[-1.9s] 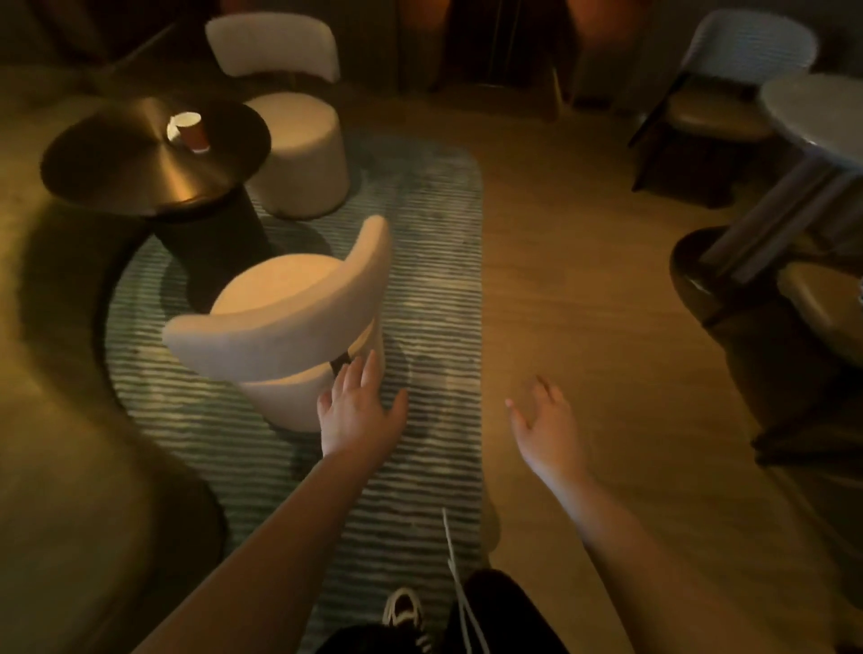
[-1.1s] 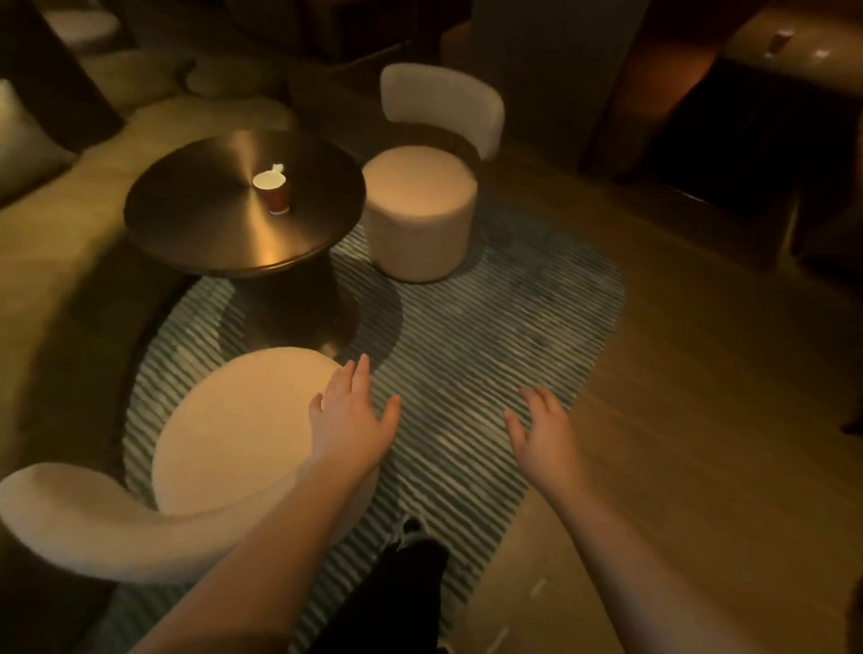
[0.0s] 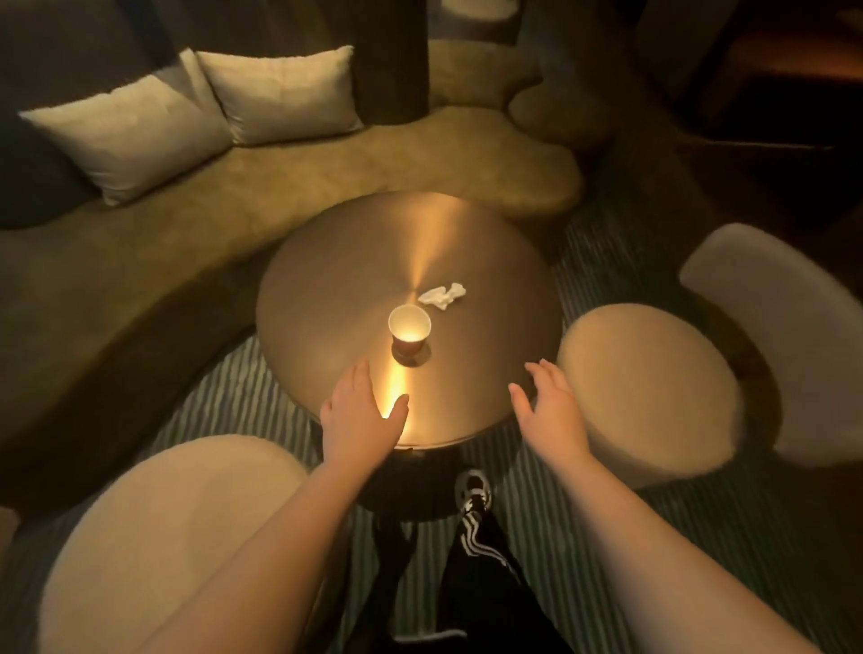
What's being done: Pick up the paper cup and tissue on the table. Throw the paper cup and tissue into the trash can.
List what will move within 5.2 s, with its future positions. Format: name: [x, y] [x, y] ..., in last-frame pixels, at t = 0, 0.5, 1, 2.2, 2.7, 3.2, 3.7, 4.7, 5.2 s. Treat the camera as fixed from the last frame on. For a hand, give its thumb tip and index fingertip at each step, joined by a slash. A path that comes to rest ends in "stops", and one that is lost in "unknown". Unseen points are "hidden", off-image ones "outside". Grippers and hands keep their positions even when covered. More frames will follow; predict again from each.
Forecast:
red paper cup: [410, 330] [410, 330] [398, 336] [310, 610] outside outside hidden hidden hidden
crumpled white tissue: [442, 295] [442, 295] [429, 301] [322, 475] outside outside hidden hidden hidden
left hand: [407, 389]/[366, 352] [447, 326]/[386, 297] [421, 324]/[379, 303] [350, 569]/[272, 645] outside unknown
right hand: [513, 382]/[527, 361] [481, 299]/[481, 281] [441, 304]/[430, 292] [334, 476]/[325, 471] outside outside unknown

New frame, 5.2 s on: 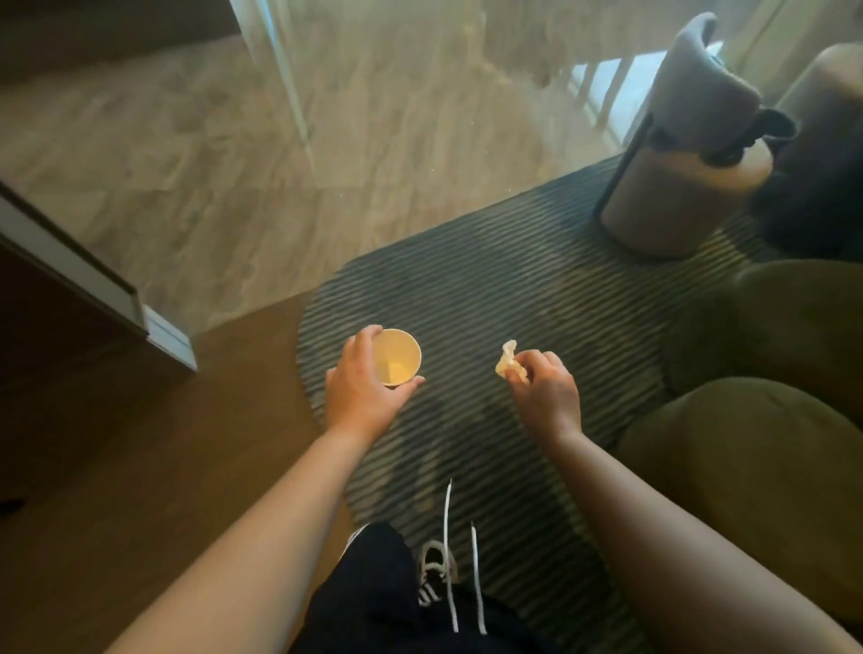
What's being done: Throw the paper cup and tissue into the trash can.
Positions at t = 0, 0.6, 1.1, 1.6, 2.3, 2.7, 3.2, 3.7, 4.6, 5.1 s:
red paper cup: [395, 357] [411, 104] [461, 35] outside outside outside outside outside [848, 28] [848, 28]
crumpled white tissue: [510, 361] [479, 140] [513, 64] outside outside outside outside [823, 7] [837, 50] hidden
left hand: [423, 374]/[382, 326] [426, 122]/[406, 91] [472, 49]/[459, 26] outside outside outside outside outside [842, 21]/[857, 23] outside
right hand: [509, 369]/[511, 367] [476, 140]/[481, 143] [512, 59]/[514, 63] outside outside outside outside [821, 5]/[820, 12] [833, 45]/[836, 59] outside

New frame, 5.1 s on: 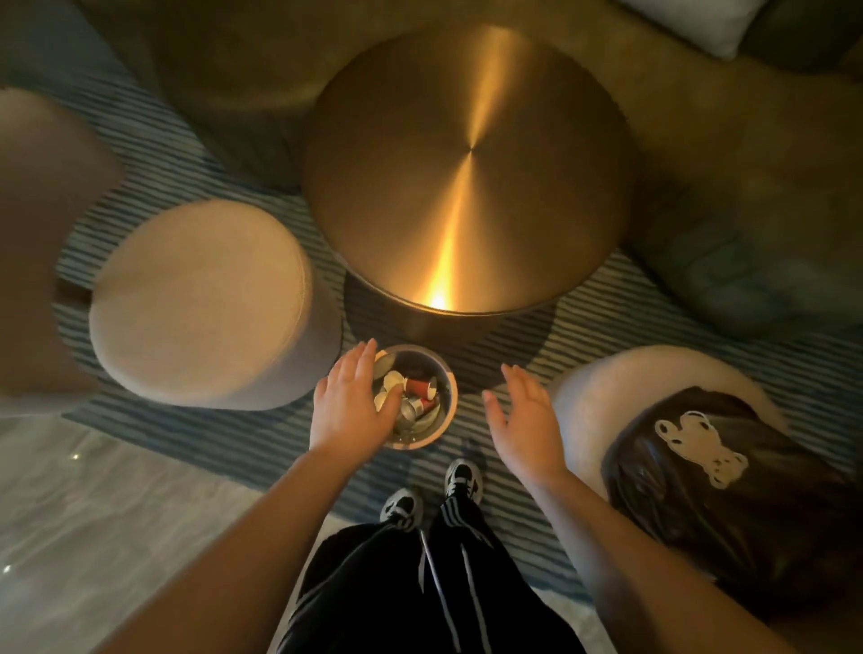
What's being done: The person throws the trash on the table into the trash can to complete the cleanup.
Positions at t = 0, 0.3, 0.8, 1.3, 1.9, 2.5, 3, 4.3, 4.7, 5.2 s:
left hand: [398, 381]/[368, 335] [491, 389]/[472, 330] [778, 621]/[791, 548] outside outside outside outside outside outside outside
right hand: [486, 391]/[503, 363] [602, 430]/[627, 410] outside outside outside outside outside outside outside outside

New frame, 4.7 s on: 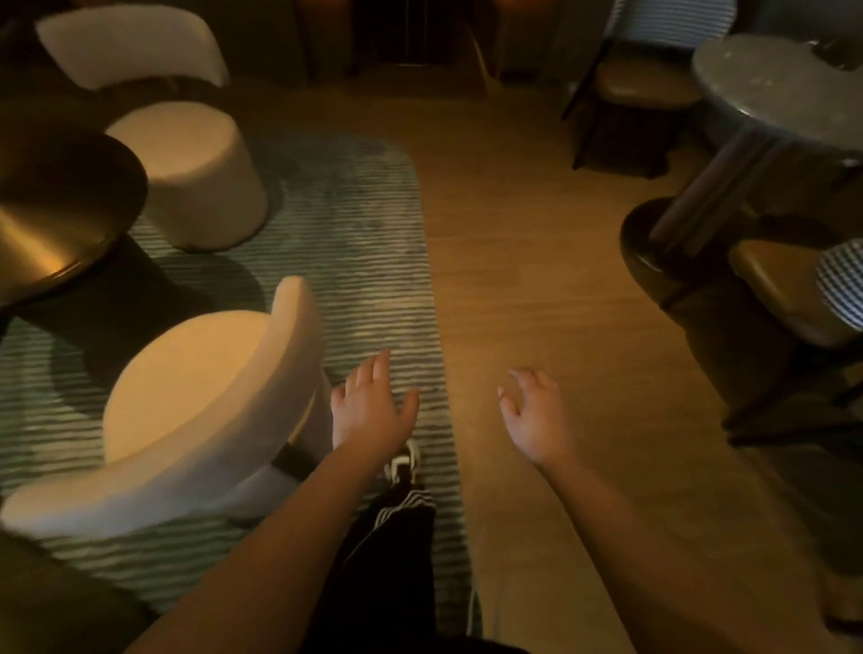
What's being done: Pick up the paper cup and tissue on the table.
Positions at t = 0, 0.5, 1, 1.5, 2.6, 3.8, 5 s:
left hand: [416, 382]/[385, 344] [410, 126]/[388, 112] [427, 26]/[410, 17] outside outside outside outside
right hand: [503, 387]/[511, 371] [474, 141]/[481, 142] [471, 32]/[475, 34] outside outside outside outside

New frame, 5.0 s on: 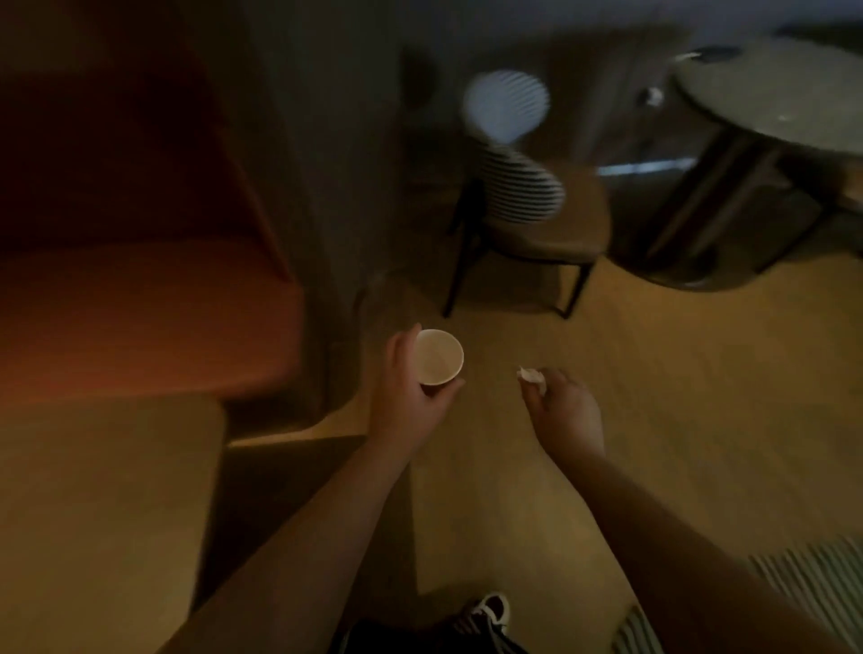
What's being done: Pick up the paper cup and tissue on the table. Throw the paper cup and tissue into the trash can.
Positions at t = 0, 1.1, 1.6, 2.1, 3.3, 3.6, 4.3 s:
red paper cup: [437, 359] outside outside outside outside outside outside
crumpled white tissue: [533, 378] outside outside outside outside outside outside
left hand: [464, 378]/[418, 321] outside outside outside outside outside outside
right hand: [525, 378]/[532, 388] outside outside outside outside outside outside

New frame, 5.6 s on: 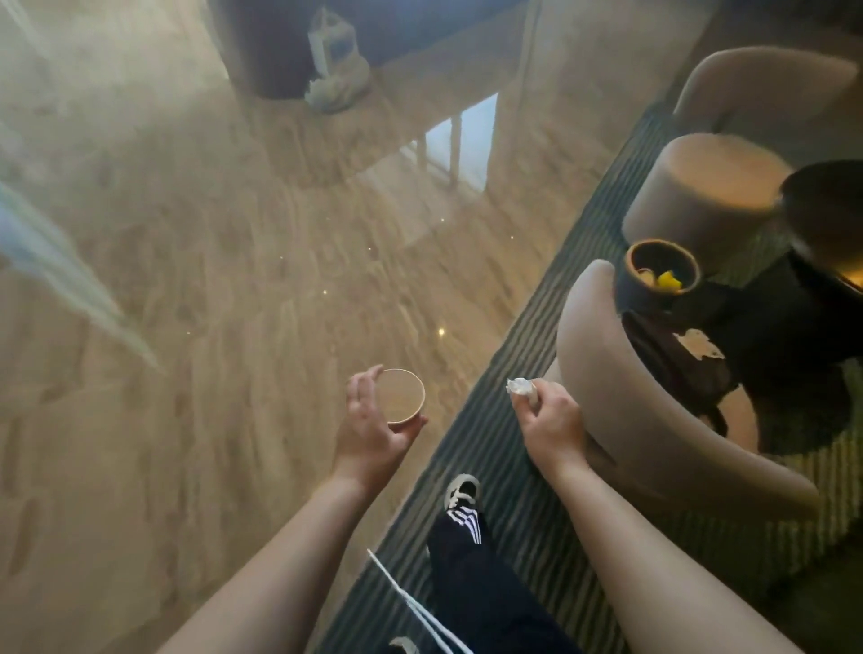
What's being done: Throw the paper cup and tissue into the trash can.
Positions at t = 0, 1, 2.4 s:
red paper cup: [399, 396] [655, 118] [709, 175]
crumpled white tissue: [522, 390] [699, 163] [720, 160]
left hand: [425, 417]/[382, 368] [657, 133]/[659, 105] [719, 147]/[724, 143]
right hand: [519, 386]/[526, 413] [693, 179]/[687, 185] [721, 178]/[735, 194]

